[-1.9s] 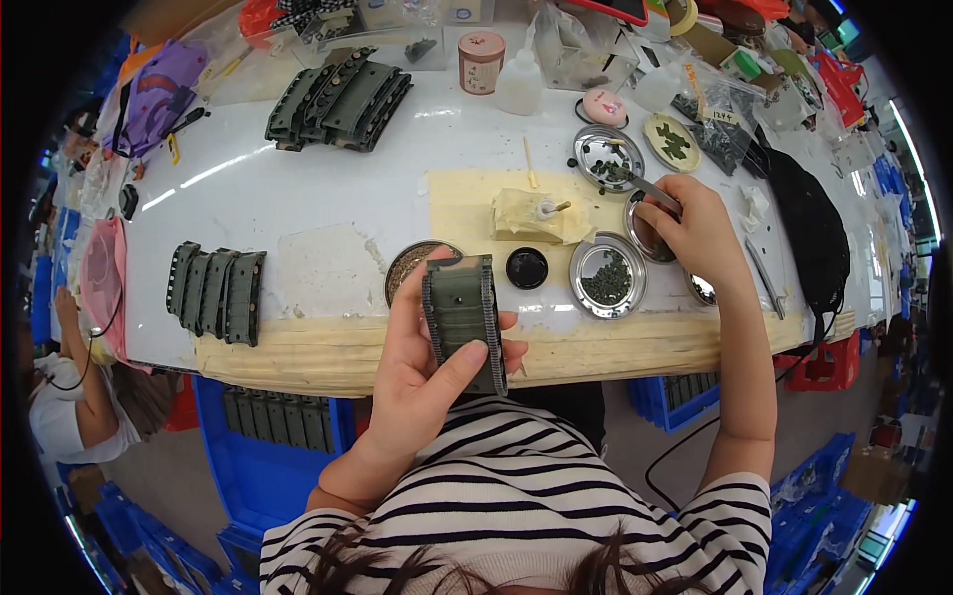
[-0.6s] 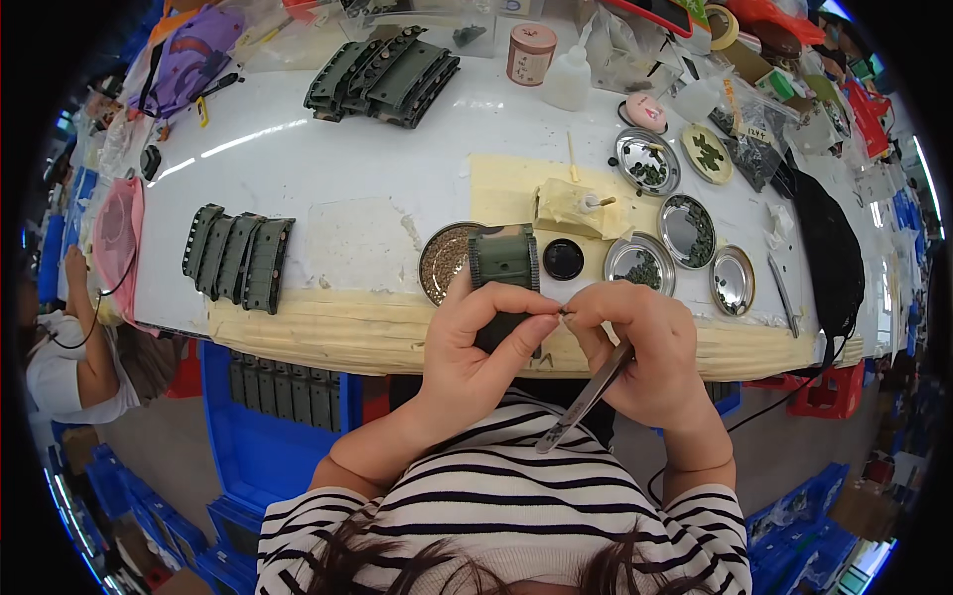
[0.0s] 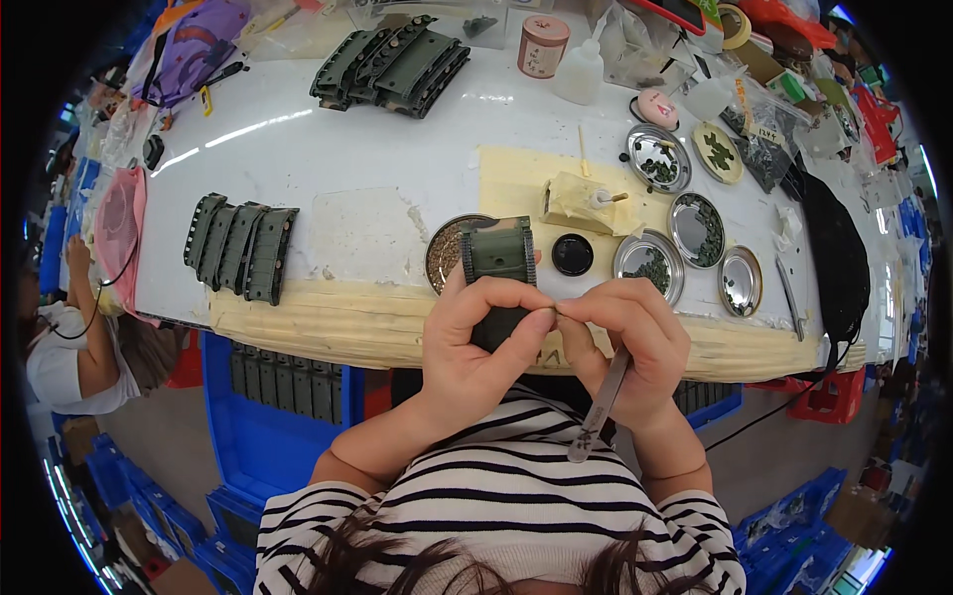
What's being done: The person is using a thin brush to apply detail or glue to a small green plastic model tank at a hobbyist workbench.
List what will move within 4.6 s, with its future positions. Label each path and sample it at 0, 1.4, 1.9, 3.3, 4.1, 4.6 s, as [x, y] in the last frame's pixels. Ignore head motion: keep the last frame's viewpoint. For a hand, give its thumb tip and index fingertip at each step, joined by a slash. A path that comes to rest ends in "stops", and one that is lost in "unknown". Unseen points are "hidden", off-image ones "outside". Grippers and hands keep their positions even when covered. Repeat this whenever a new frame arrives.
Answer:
green model tank hull: [499, 278] [536, 317] [541, 325] [525, 320] [524, 308] [511, 298]
metal tweezers: [602, 402] [606, 386] [631, 383] [750, 285] [683, 408] [576, 425]
left hand: [538, 320]/[538, 296] [535, 341]/[446, 233] [541, 350]/[455, 238] [533, 340]/[507, 243] [551, 344]/[557, 343] [536, 327]/[539, 326]
right hand: [565, 319]/[574, 300] [591, 304]/[586, 272] [591, 300]/[596, 276] [738, 291]/[741, 277] [667, 321]/[665, 316] [583, 354]/[568, 317]

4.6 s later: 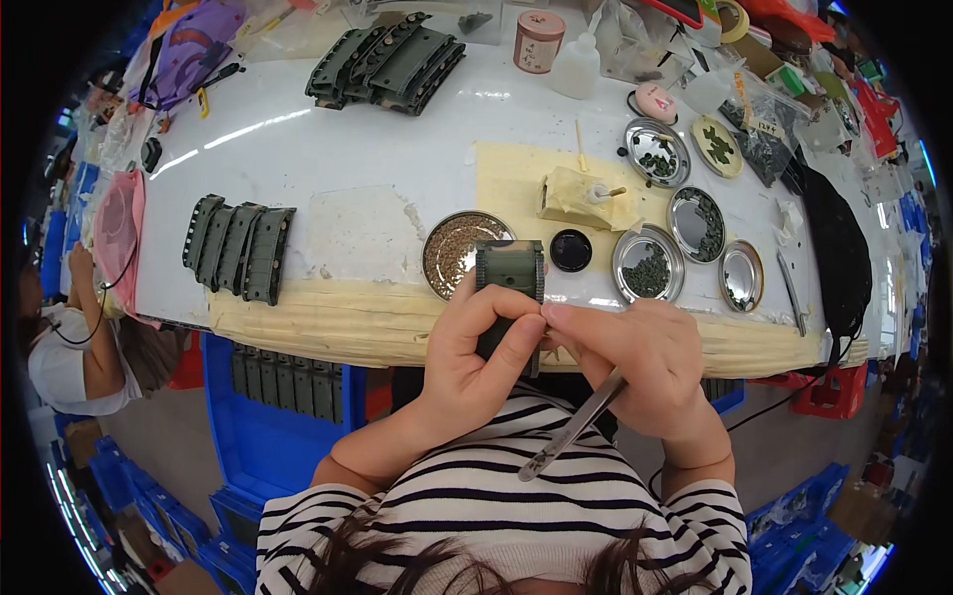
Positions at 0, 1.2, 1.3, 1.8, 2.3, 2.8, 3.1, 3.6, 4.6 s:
green model tank hull: [509, 295] [545, 323] [544, 322] [557, 315] [531, 318] [521, 325] [520, 332] [527, 337] [513, 321]
metal tweezers: [575, 422] [561, 405] [560, 412] [569, 419] [648, 402] [710, 389] [658, 409] [651, 413] [704, 245]
thin glue applicator brush: [614, 192] [614, 192] [614, 192] [614, 192] [614, 192] [614, 192] [614, 192] [614, 192] [647, 185]
left hand: [535, 323]/[538, 323] [542, 337]/[544, 252] [540, 334]/[541, 250] [539, 344]/[545, 253] [534, 340]/[514, 250] [470, 321]/[534, 251] [455, 281]/[559, 269] [464, 284]/[561, 279] [490, 246]/[550, 279]
right hand: [582, 350]/[566, 313] [587, 331]/[582, 289] [585, 337]/[577, 292] [571, 339]/[576, 297] [595, 322]/[624, 291] [662, 304]/[636, 280] [591, 339]/[589, 288] [592, 353]/[584, 291] [655, 195]/[666, 185]

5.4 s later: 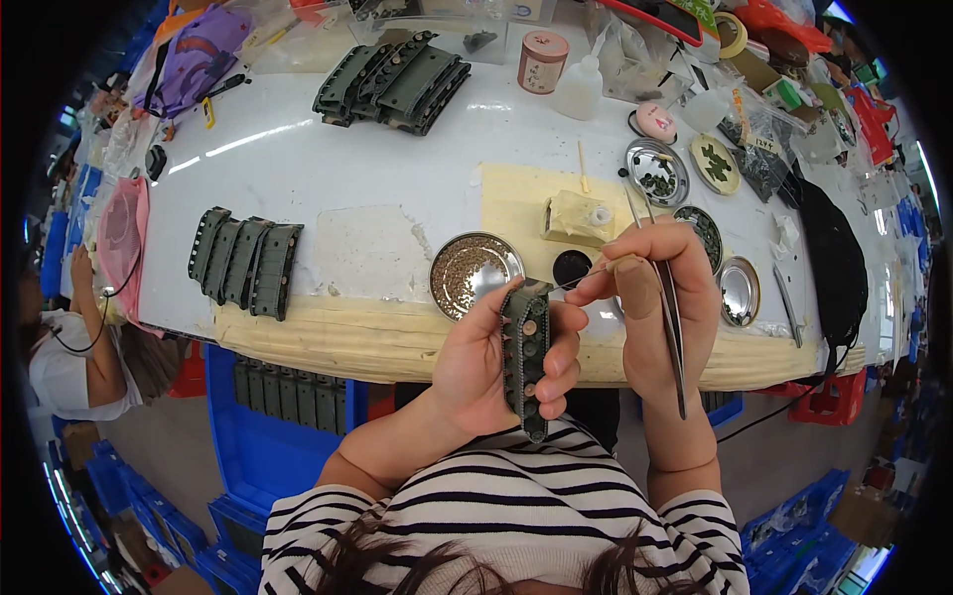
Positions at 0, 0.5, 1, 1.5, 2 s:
green model tank hull: [526, 354] [520, 348] [513, 332] [534, 331] [541, 334]
metal tweezers: [667, 305] [704, 288] [713, 288] [672, 333] [665, 341]
thin glue applicator brush: [587, 275] [637, 232] [657, 218] [596, 322] [591, 323]
left hand: [507, 279]/[580, 310] [492, 275]/[578, 309] [469, 288]/[544, 305] [542, 343]/[553, 305] [561, 351]/[553, 305]
right hand: [616, 262]/[612, 248] [657, 225]/[654, 217] [674, 225]/[686, 223] [607, 303]/[615, 287] [590, 312]/[611, 302]

